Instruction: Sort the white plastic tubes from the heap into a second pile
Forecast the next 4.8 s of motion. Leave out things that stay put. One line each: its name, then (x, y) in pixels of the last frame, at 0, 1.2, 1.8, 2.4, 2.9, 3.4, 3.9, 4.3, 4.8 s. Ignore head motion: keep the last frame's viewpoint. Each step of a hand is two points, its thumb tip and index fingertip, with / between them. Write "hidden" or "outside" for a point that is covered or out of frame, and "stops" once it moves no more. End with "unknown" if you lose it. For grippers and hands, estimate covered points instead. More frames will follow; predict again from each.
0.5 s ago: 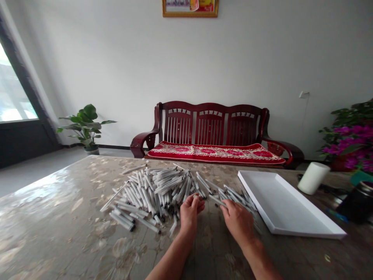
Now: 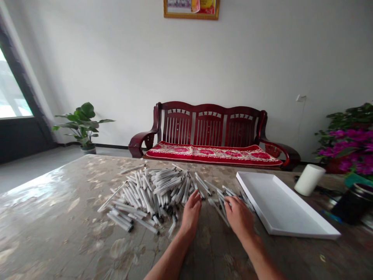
white plastic tube: hidden (204, 198) (201, 200) (201, 200) (201, 200) (199, 200) (200, 200) (184, 195) (207, 202)
left hand: (204, 202)/(200, 191) (204, 196)/(204, 197) (203, 195)/(203, 200) (204, 198)/(204, 201) (205, 197)/(204, 200) (202, 195)/(200, 201) (206, 197)/(204, 202) (190, 190)/(189, 195) (210, 202)/(207, 204)
right hand: (227, 202)/(224, 201) (212, 197)/(211, 200) (214, 205)/(212, 204) (216, 203)/(213, 208) (215, 204)/(213, 203) (218, 205)/(215, 204) (217, 205)/(215, 207) (236, 200)/(235, 200) (219, 206)/(214, 204)

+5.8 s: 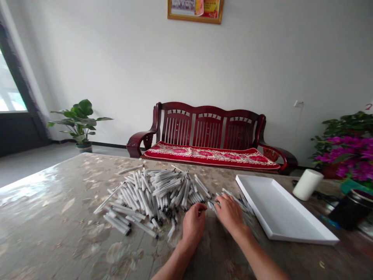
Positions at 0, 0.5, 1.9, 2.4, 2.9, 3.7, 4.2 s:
white plastic tube: (202, 186) (202, 186) (201, 202) stops
left hand: (203, 213)/(208, 210) (202, 210)/(206, 207) (201, 198)/(199, 203) (201, 198)/(199, 203) (201, 198)/(199, 202) (203, 200)/(201, 202) (202, 199)/(200, 205)
right hand: (217, 203)/(216, 203) (213, 194)/(212, 194) (219, 206)/(217, 212) (219, 208)/(217, 210) (220, 206)/(218, 209) (220, 206)/(218, 211) (218, 208)/(216, 212)

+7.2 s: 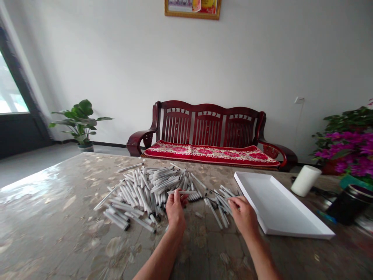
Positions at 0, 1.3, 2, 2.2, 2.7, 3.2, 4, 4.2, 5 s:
white plastic tube: (199, 181) (199, 181) (199, 181) (200, 186) (196, 198) stops
left hand: (181, 188)/(182, 191) (192, 206)/(197, 198) (194, 205)/(199, 201) (197, 194)/(198, 194) (198, 194)/(199, 199) (199, 195)/(199, 200) stops
right hand: (230, 201)/(226, 201) (217, 206)/(216, 207) (211, 186)/(210, 186) (215, 190)/(214, 193) (212, 207)/(210, 212) (213, 206)/(211, 205) (214, 205)/(212, 206) (215, 203)/(212, 210) (216, 203)/(214, 211)

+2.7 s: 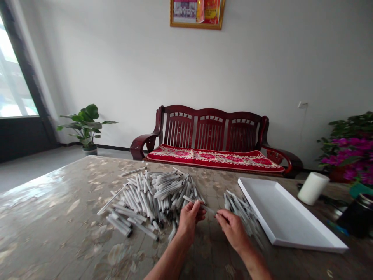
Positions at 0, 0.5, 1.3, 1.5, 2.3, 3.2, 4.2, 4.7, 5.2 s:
white plastic tube: (199, 205) (200, 205) (201, 205) (201, 205) (202, 205) (198, 204) (208, 212) (223, 207) hidden
left hand: (202, 200)/(202, 205) (203, 201)/(202, 206) (204, 202)/(203, 206) (205, 202)/(203, 206) (206, 203)/(205, 206) (202, 200)/(199, 203) (199, 199)/(202, 200) (209, 209)/(204, 201) (193, 212)/(194, 203)
right hand: (217, 214)/(214, 219) (217, 213)/(215, 212) (218, 212)/(216, 213) (220, 210)/(216, 217) (220, 210)/(218, 219) (223, 210)/(221, 212) (216, 215)/(213, 228) (230, 213)/(227, 213) (204, 226)/(196, 214)

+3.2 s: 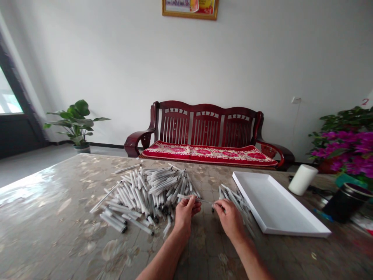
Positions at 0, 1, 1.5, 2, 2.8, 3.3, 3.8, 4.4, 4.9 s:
white plastic tube: (192, 198) (202, 206) (217, 200) hidden hidden hidden hidden hidden hidden
white plastic tube: hidden hidden hidden hidden (197, 184) (193, 197) (196, 201) stops
left hand: (196, 195)/(194, 198) (193, 194)/(197, 195) (203, 203)/(198, 195) (187, 206)/(189, 198) (192, 213)/(200, 209) (194, 194)/(195, 197) (195, 195)/(194, 202) stops
right hand: (217, 203)/(215, 205) (210, 208)/(207, 220) (224, 206)/(221, 206) (199, 220)/(191, 208) (208, 191)/(208, 190) (211, 203)/(209, 207) (211, 207)/(211, 212) (212, 207)/(210, 207) (212, 206)/(209, 211)

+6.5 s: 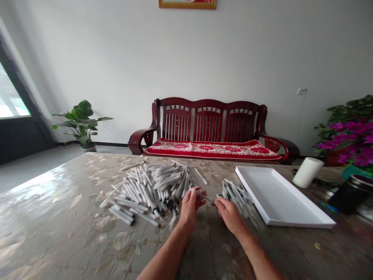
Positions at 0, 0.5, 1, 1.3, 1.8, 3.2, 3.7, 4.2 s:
white plastic tube: (203, 197) (225, 198) (205, 199) (182, 188) hidden hidden hidden hidden
white plastic tube: (200, 177) (200, 177) (200, 177) (200, 177) (200, 177) (200, 174) (194, 187) (193, 193)
left hand: (199, 189)/(201, 191) (200, 191)/(200, 192) (203, 191)/(202, 195) (185, 184)/(185, 189) (198, 195)/(199, 188) (204, 203)/(203, 191) (198, 189)/(199, 186) (194, 187)/(195, 192)
right hand: (214, 200)/(212, 210) (226, 196)/(221, 195) (215, 203)/(209, 201) (232, 196)/(226, 193) (225, 197)/(221, 191) (205, 183)/(201, 183) (206, 196)/(201, 193) (206, 199)/(205, 204)

